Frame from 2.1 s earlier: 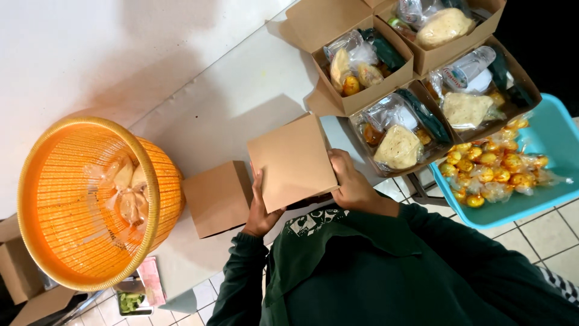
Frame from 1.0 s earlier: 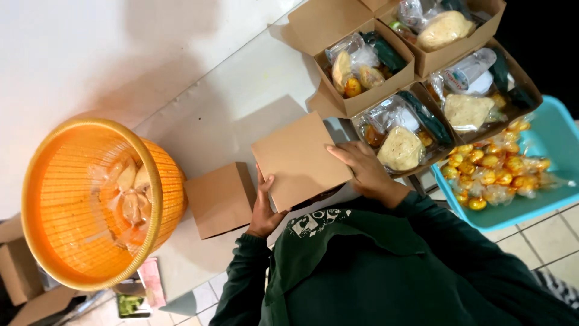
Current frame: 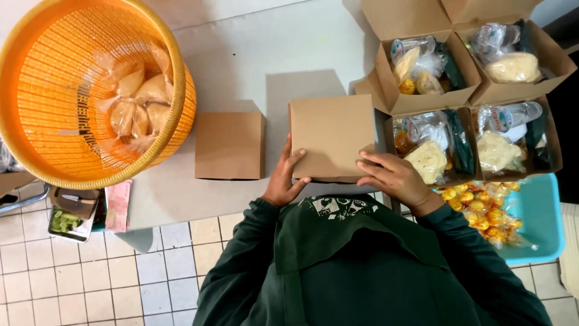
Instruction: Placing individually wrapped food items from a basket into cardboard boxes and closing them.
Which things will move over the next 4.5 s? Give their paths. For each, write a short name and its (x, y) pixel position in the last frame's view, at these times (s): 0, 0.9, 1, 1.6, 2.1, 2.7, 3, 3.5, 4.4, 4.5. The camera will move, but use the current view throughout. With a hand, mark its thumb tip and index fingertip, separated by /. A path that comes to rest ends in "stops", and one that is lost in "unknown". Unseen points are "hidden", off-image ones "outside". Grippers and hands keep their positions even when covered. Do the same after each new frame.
brown cardboard meal box: (332, 138) (330, 137) (318, 119) stops
brown cardboard meal box: (425, 71) (425, 71) (425, 71) (415, 79) (401, 59) (323, 133) (329, 135) (328, 135) (326, 143) (325, 145)
left hand: (312, 179)/(304, 150) (305, 174)/(304, 157) (310, 155)/(310, 141) (378, 81)/(374, 82) (346, 62)/(347, 61) (280, 141)/(275, 125) (284, 144)/(282, 124) (279, 162)/(273, 129) (296, 178)/(292, 148) (297, 178)/(290, 144)
right hand: (362, 183)/(359, 163) (358, 173)/(351, 155) (377, 155)/(373, 141) (462, 88)/(462, 87) (448, 99)/(450, 95) (320, 146)/(319, 119) (310, 159)/(302, 151) (436, 54)/(396, 53) (294, 186)/(286, 178) (292, 185)/(287, 179)

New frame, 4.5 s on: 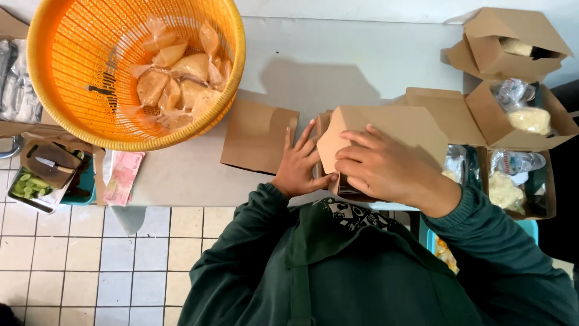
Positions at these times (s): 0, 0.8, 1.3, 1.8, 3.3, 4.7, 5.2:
brown cardboard meal box: (380, 147) (387, 152) (386, 150) (384, 153) (394, 144) (385, 153) (383, 155)
left hand: (335, 176)/(333, 142) (339, 184)/(339, 150) (339, 182)/(336, 152) (340, 180)/(338, 136) (345, 188)/(346, 148) (337, 190)/(345, 160) (330, 194)/(347, 166)
right hand: (348, 178)/(343, 171) (359, 179)/(356, 179) (353, 193)/(355, 188) (346, 195)/(345, 190) (402, 198)/(415, 171) (406, 198)/(410, 172) (405, 210)/(407, 190)

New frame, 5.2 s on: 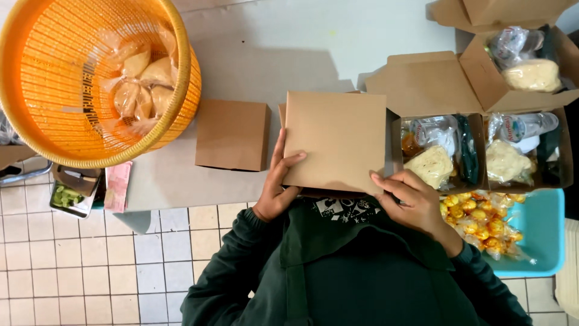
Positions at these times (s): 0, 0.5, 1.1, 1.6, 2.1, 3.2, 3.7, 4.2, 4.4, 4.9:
brown cardboard meal box: hidden hidden (336, 76) (321, 79) (303, 83) stops
brown cardboard meal box: (335, 142) (330, 139) (316, 111) (293, 32) stops
brown cardboard meal box: (439, 152) (439, 152) (439, 152) (439, 152) (442, 148) (385, 149) (394, 148) (400, 144) (400, 142) (415, 146)
left hand: (294, 186)/(305, 157) (293, 179)/(297, 158) (269, 130)/(285, 124) (296, 118)/(301, 114) (392, 153)/(386, 134) (344, 160)/(345, 141) (345, 170)/(350, 156) (341, 175)/(347, 158) (340, 158)/(344, 146) (371, 186)/(373, 132)
right hand: (376, 195)/(375, 175) (372, 191)/(368, 182) (346, 140)/(344, 121) (353, 113)/(351, 102) (441, 185)/(471, 184) (474, 131)/(450, 126) (358, 181)/(344, 148) (353, 168)/(351, 158) (354, 170)/(351, 146) (448, 174)/(456, 147)

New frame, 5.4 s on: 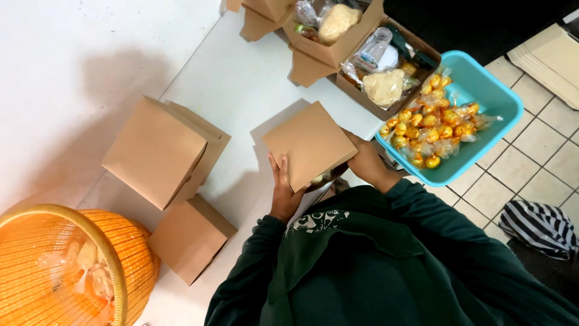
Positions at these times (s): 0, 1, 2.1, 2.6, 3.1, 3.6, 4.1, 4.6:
brown cardboard meal box: (309, 145) (307, 146) (302, 146) (301, 149) (302, 149) (291, 149) (302, 145) (302, 145)
brown cardboard meal box: (270, 9) (270, 9) (270, 9) (270, 9) (270, 9) (270, 9) (270, 9) outside
left hand: (308, 185)/(282, 154) (306, 188)/(286, 162) (291, 189)/(277, 165) (309, 191)/(287, 167) (302, 192)/(294, 174) (292, 189)/(279, 174) (265, 117)/(262, 111) (259, 4)/(253, 10)
right hand: (342, 149)/(337, 127) (347, 154)/(338, 130) (313, 186)/(294, 183) (326, 186)/(311, 171) (333, 177)/(322, 164) (327, 178)/(317, 168) (344, 57)/(336, 45) outside

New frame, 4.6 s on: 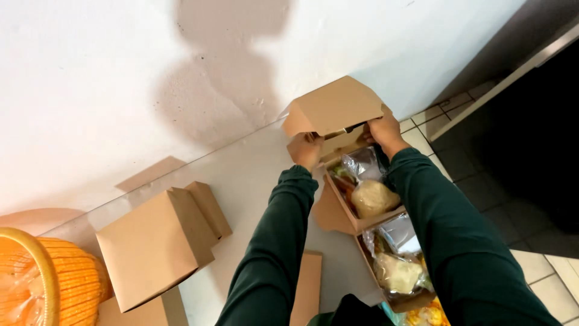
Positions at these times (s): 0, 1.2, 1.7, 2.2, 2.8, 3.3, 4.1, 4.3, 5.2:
brown cardboard meal box: (338, 116) outside outside outside (273, 324) outside (280, 324) (282, 323) outside
left hand: (320, 134)/(313, 132) (258, 318)/(260, 296) outside/(250, 314) outside/(243, 317) (248, 311)/(242, 272) outside/(247, 287) outside/(253, 286) (264, 325)/(253, 287) outside/(256, 306)
right hand: (365, 110)/(364, 112) outside outside outside outside/(272, 316) outside/(328, 317) outside/(323, 322) outside/(325, 323) outside/(320, 325)

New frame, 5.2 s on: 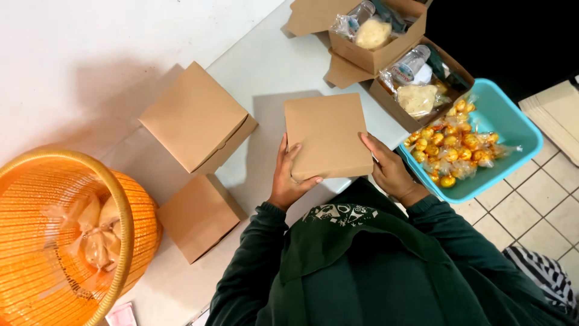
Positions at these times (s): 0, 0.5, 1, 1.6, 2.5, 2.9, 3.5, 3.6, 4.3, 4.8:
left hand: (320, 180)/(299, 145) (320, 179)/(299, 145) (321, 183)/(302, 148) (313, 177)/(306, 155) (309, 173)/(301, 155) (309, 171)/(301, 154) (307, 180)/(300, 161) (300, 175)/(300, 162) (294, 155)/(283, 133) (353, 48)/(342, 46)
right hand: (370, 156)/(361, 135) (341, 181)/(329, 149) (334, 186)/(325, 150) (336, 175)/(329, 154) (353, 167)/(352, 156) (347, 170)/(344, 155) (351, 176)/(345, 166) (351, 176)/(345, 168) (385, 133)/(378, 122) (421, 10)/(423, 7)

